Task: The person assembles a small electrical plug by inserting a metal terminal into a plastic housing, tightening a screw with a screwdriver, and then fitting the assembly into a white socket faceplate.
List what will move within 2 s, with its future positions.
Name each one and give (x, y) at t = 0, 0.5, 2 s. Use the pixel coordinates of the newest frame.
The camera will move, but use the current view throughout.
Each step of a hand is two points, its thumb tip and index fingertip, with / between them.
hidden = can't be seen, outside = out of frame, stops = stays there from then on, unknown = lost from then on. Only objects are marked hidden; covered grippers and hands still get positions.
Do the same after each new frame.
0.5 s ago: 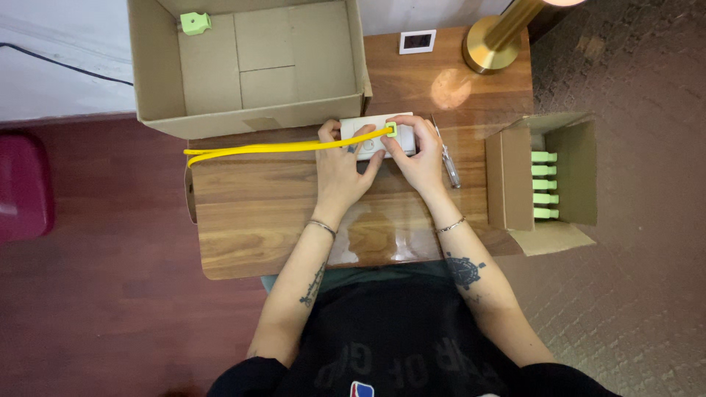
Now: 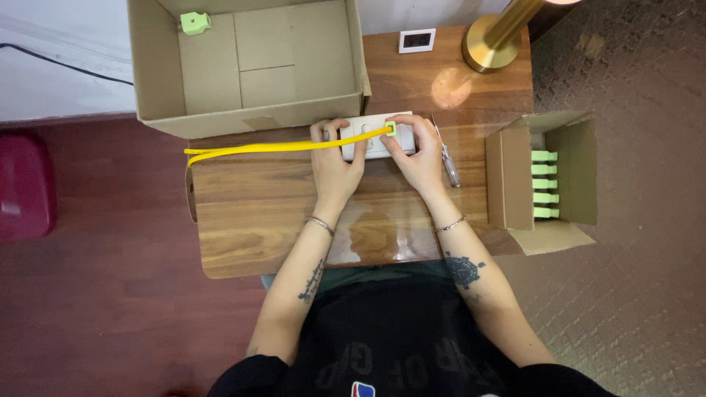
left hand: (365, 139)/(347, 126) (368, 141)/(348, 128) (387, 154)/(369, 121)

